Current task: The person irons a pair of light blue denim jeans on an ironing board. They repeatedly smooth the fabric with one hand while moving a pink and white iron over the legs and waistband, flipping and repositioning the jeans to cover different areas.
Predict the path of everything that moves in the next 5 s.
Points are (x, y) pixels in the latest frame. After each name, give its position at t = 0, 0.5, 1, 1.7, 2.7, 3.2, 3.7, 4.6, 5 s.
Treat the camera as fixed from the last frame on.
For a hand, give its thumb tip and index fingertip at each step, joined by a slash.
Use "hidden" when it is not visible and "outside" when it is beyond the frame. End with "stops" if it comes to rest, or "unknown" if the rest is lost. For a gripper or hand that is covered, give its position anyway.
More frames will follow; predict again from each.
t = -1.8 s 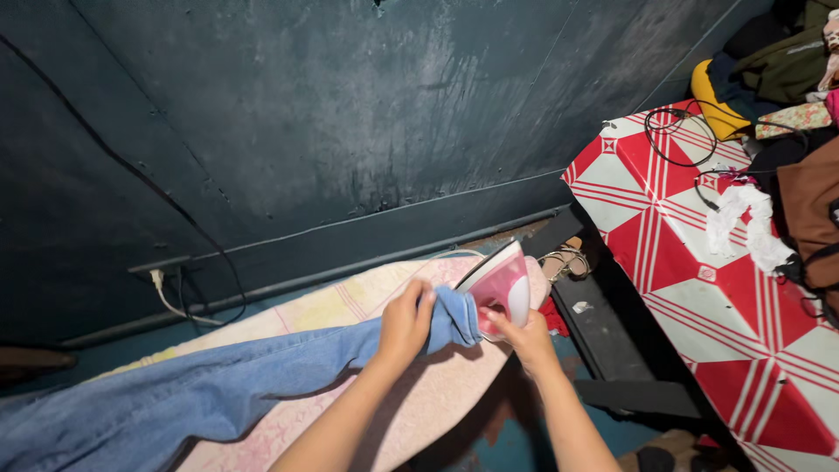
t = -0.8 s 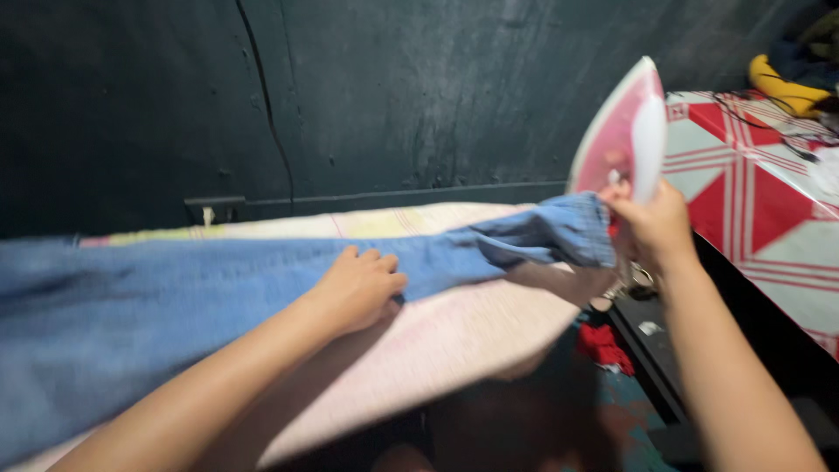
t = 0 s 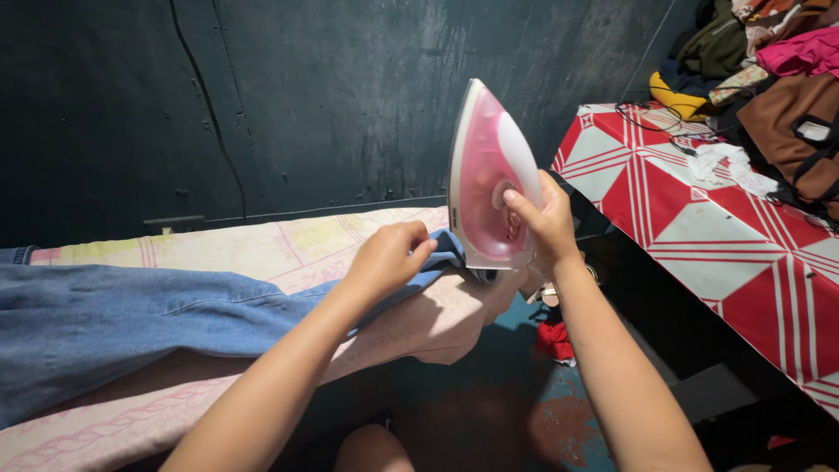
pink and white iron: (493, 181) (509, 184) (500, 187) (446, 210) (461, 204) (360, 106) (235, 286) (161, 335) (160, 316)
light blue denim jeans: (125, 321) (62, 344) (55, 360) (98, 332) (140, 336) (125, 356) (101, 366) (94, 349) (90, 369)
left hand: (432, 245)/(422, 246) (417, 279)/(415, 278) (389, 262)/(394, 249) outside outside (226, 380)/(224, 344) (88, 419)/(62, 366) outside outside
right hand: (509, 193)/(510, 178) (512, 202)/(522, 195) (498, 214)/(522, 206) (438, 250)/(435, 223) (468, 252)/(473, 225) (373, 151)/(382, 117) (236, 285)/(237, 260) (171, 320)/(161, 294) (157, 310)/(160, 284)

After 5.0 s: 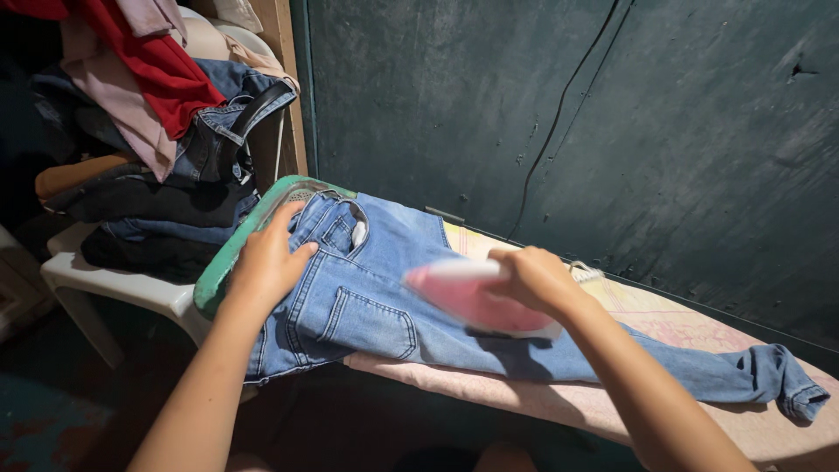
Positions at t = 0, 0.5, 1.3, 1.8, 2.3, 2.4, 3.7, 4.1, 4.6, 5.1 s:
pink and white iron: (482, 295) (494, 298) (462, 279) (441, 275) (441, 303) (452, 303) (476, 308) (425, 307) (430, 303) (442, 310)
light blue denim jeans: (413, 302) (422, 311) (414, 311) (406, 313) (400, 328) (407, 331) (416, 316) (395, 333) (393, 344) (386, 339)
left hand: (313, 249)/(298, 206) (407, 342)/(412, 322) (317, 255)/(292, 243) (301, 257)/(268, 214) (291, 258)/(275, 255) (290, 257)/(277, 255) (295, 253)/(280, 251) (289, 270)/(262, 259) (338, 367)/(341, 338) (328, 284)/(315, 255)
right hand: (485, 291)/(493, 272) (497, 294)/(503, 275) (455, 271)/(469, 251) (438, 266)/(452, 251) (442, 293)/(452, 276) (450, 296)/(461, 278) (487, 304)/(489, 279) (425, 298)/(438, 276) (432, 297)/(442, 274) (442, 300)/(452, 277)

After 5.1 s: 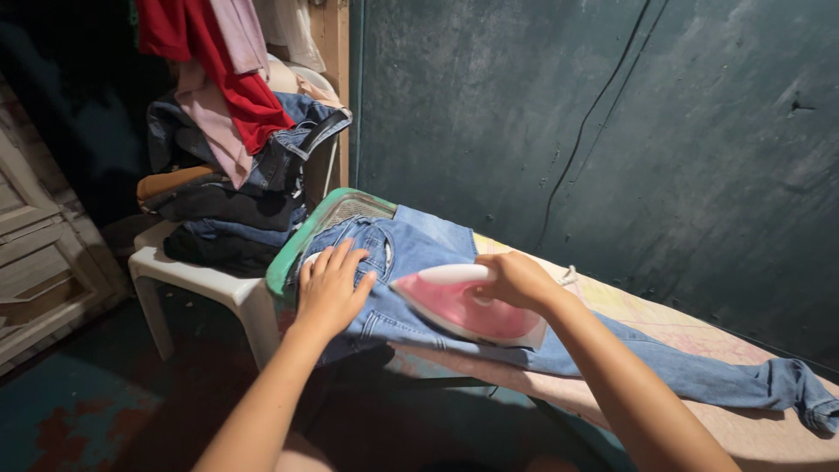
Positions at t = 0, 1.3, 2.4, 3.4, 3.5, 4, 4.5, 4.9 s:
pink and white iron: (469, 304) (482, 286) (552, 323) (654, 270) (669, 268) (701, 276) (684, 296) (657, 302)
light blue denim jeans: (419, 328) (459, 318) (458, 305) (446, 292) (450, 283) (426, 298) (455, 296) (450, 301)
left hand: (373, 277)/(363, 253) (372, 296)/(361, 254) (365, 280)/(344, 239) (381, 239)/(376, 219) (479, 302)/(470, 281) (712, 420)/(710, 400) (532, 341)/(536, 317) (497, 360)/(497, 353)
right hand: (470, 295)/(478, 277) (476, 278)/(492, 261) (556, 319)/(565, 304) (663, 262)/(684, 257) (676, 259)/(696, 253) (717, 270)/(739, 264) (693, 288)/(716, 285) (664, 295)/(684, 292)

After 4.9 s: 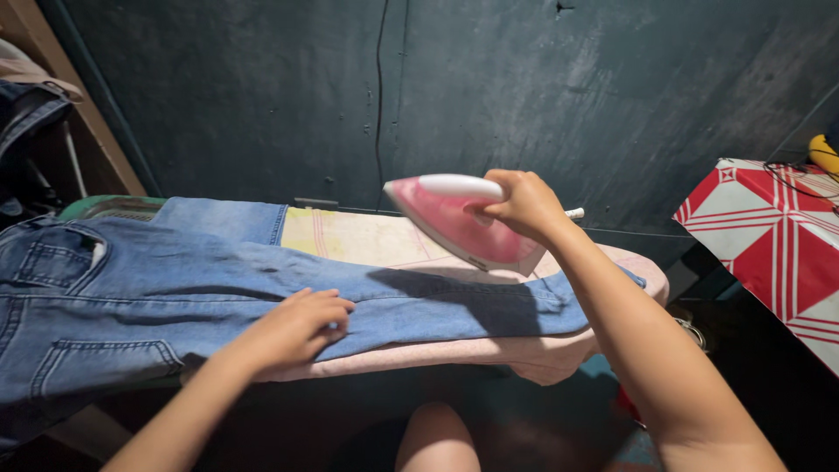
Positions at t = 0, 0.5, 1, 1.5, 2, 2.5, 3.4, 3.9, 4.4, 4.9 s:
pink and white iron: (465, 220) (412, 287) (449, 290) (378, 300) (498, 281) (563, 210) (615, 196) (619, 211) (614, 212) (613, 217)
light blue denim jeans: (243, 299) (223, 301) (223, 301) (223, 301) (223, 301) (251, 296) (244, 286) (253, 288) stops
left hand: (338, 332)/(338, 323) (304, 343)/(277, 279) (307, 344)/(277, 280) (304, 346)/(275, 279) (315, 360)/(322, 338) (291, 310)/(279, 311) (498, 286)/(505, 271) (512, 233)/(511, 218) (500, 293)/(487, 280) (465, 225)/(466, 223)
right hand: (468, 212)/(485, 204) (406, 278)/(418, 257) (454, 284)/(458, 268) (387, 291)/(395, 273) (497, 275)/(505, 260) (565, 193)/(584, 189) (626, 184)/(645, 192) (631, 202)/(647, 206) (628, 209)/(643, 208) (629, 211)/(644, 211)

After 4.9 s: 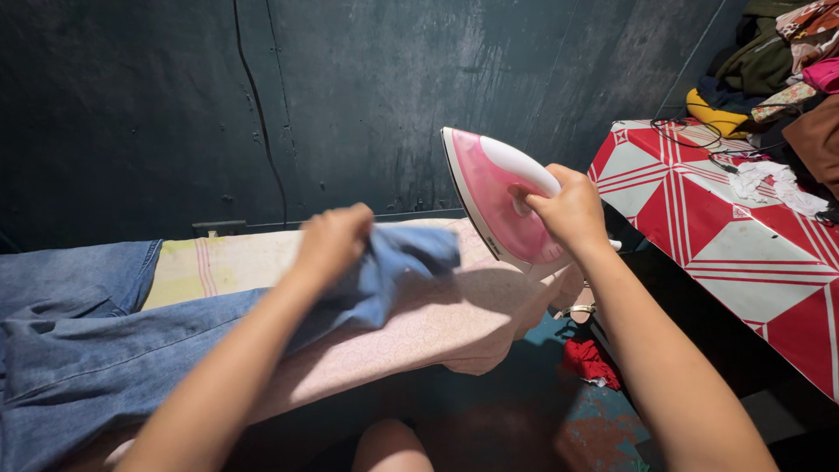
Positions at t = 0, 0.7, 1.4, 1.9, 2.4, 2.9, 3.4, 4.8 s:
pink and white iron: (505, 199) (499, 200) (425, 273) (447, 299) (452, 301) (411, 271) (413, 256) (440, 197)
light blue denim jeans: (92, 370) (142, 363) (79, 387) (77, 388) (91, 382) (77, 392) (82, 389) (70, 408)
left hand: (362, 232)/(363, 229) (469, 328)/(486, 303) (211, 389)/(206, 354) (293, 307)/(285, 312) (313, 260)/(302, 259) (306, 382)/(310, 376) (236, 331)/(210, 336) (440, 302)/(430, 295)
right hand: (517, 192)/(532, 189) (509, 194)/(520, 189) (447, 264)/(445, 242) (457, 293)/(462, 272) (461, 295)/(463, 275) (421, 266)/(424, 245) (414, 251)/(424, 231) (441, 185)/(462, 178)

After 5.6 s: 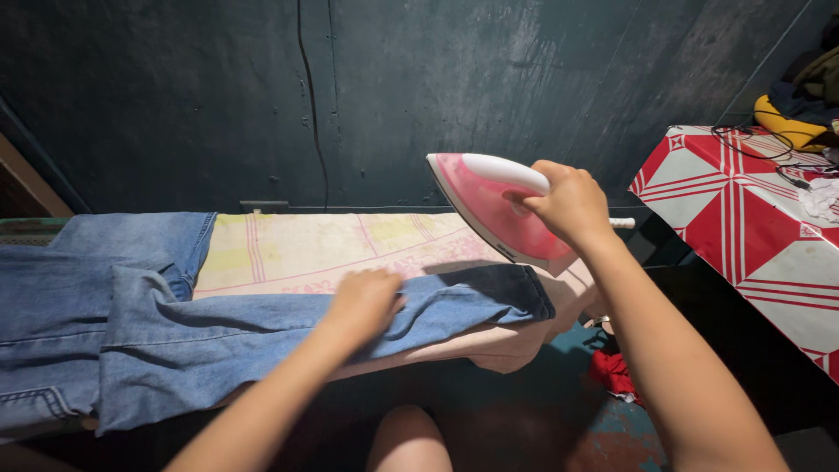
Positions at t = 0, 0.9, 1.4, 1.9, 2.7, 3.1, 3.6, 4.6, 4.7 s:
pink and white iron: (501, 208) (506, 210) (521, 220) (490, 232) (530, 196) (472, 197) (502, 189) (371, 302) (382, 299)
light blue denim jeans: (144, 341) (145, 344) (152, 339) (137, 328) (140, 342) (138, 340) (145, 340) (119, 338) (119, 338)
left hand: (402, 301)/(394, 293) (474, 292)/(469, 284) (382, 282)/(371, 287) (286, 272)/(269, 267) (548, 291)/(526, 268) (381, 349)/(383, 312) (452, 298)/(463, 292) (283, 381)/(250, 306) (276, 383)/(243, 305)
right hand: (505, 198)/(526, 187) (513, 201)/(541, 193) (526, 211)/(552, 201) (497, 224)/(522, 210) (535, 188)/(563, 178) (480, 188)/(509, 175) (509, 182)/(537, 170) (382, 293)/(381, 273) (388, 291)/(392, 269)

